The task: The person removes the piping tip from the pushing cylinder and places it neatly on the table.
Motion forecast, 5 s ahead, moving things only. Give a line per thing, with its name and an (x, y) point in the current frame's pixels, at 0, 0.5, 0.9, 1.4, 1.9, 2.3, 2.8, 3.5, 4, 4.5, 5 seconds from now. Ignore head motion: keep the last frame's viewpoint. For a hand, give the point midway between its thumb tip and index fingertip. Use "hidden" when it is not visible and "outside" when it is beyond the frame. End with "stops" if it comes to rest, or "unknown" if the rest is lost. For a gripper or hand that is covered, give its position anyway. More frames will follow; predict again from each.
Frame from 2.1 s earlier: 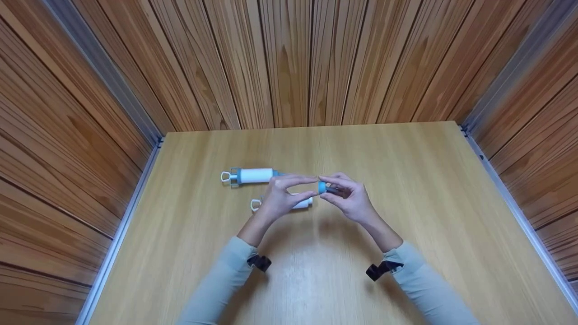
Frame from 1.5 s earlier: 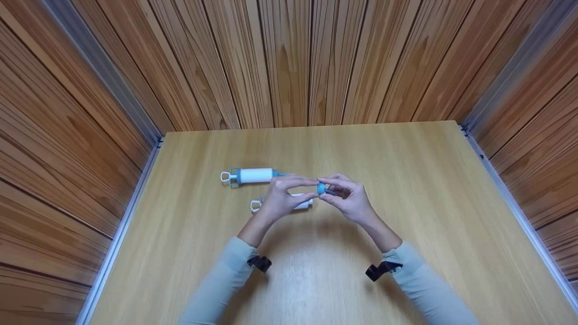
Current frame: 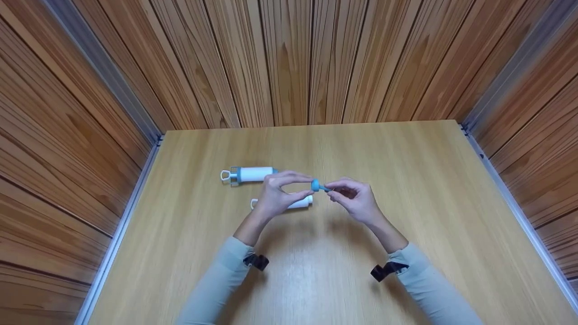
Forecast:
blue screw ring: (315, 185) (317, 186) (318, 186) (319, 187) (319, 185) (321, 186) (322, 187) (325, 182) (330, 181) (340, 179) (356, 176)
right hand: (332, 192) (331, 191) (330, 191) (331, 191) (332, 187) (329, 189) (329, 190) (332, 185) (337, 184) (347, 182) (362, 179)

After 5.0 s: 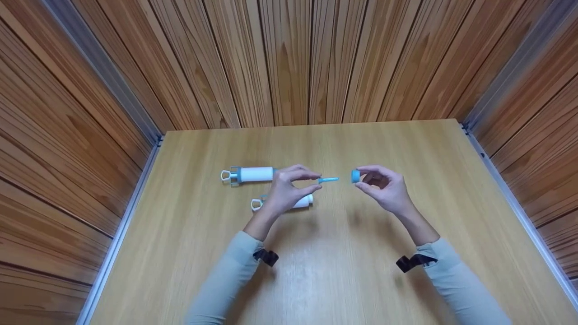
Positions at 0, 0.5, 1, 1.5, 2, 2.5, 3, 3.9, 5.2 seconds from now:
blue screw ring: (356, 176) (369, 171) (376, 169) (383, 176) (386, 187) (391, 192) stops
narrow blue piping tip: (327, 180) (336, 171) (345, 169) (352, 178) (356, 189) (355, 193) (354, 197) stops
left hand: (324, 181) (333, 173) (343, 171) (350, 179) (355, 189) (353, 194) (352, 197) (353, 200) (344, 183)
right hand: (362, 179) (377, 174) (383, 173) (389, 179) (393, 189) (397, 194) (396, 194) (394, 194) (385, 182)

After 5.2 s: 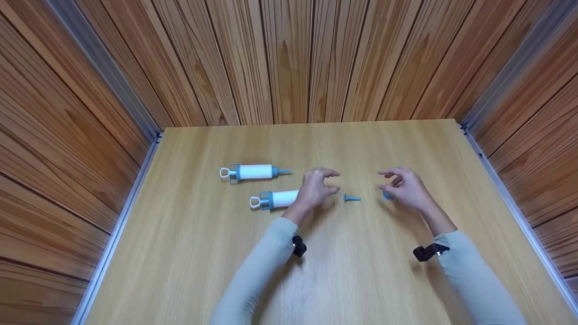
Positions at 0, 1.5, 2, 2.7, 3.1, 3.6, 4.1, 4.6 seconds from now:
left hand: (343, 182) (298, 170) (282, 167) (268, 170) (265, 174) (259, 174) (257, 174) (255, 175)
right hand: (384, 181) (350, 186) (347, 186) (349, 183) (352, 180) (356, 178) (360, 176) (360, 175)

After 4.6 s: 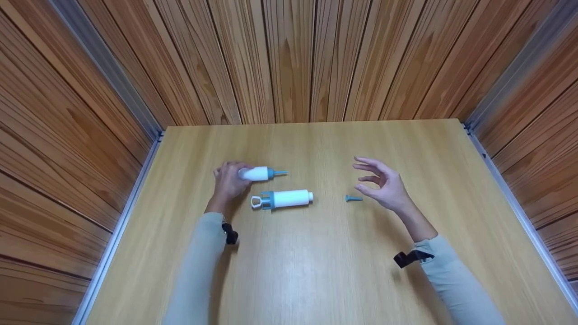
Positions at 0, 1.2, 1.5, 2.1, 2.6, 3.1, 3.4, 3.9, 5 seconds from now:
white piping syringe with blue nozzle: (252, 174) (251, 170) (253, 171) (257, 165) (264, 164) (272, 163) (276, 161) (287, 165) (304, 171)
left hand: (256, 175) (254, 171) (257, 172) (261, 166) (268, 165) (277, 163) (282, 162) (292, 168) (310, 174)
right hand: (362, 175) (365, 169) (364, 169) (359, 165) (354, 162) (350, 161) (348, 162) (345, 165) (336, 173)

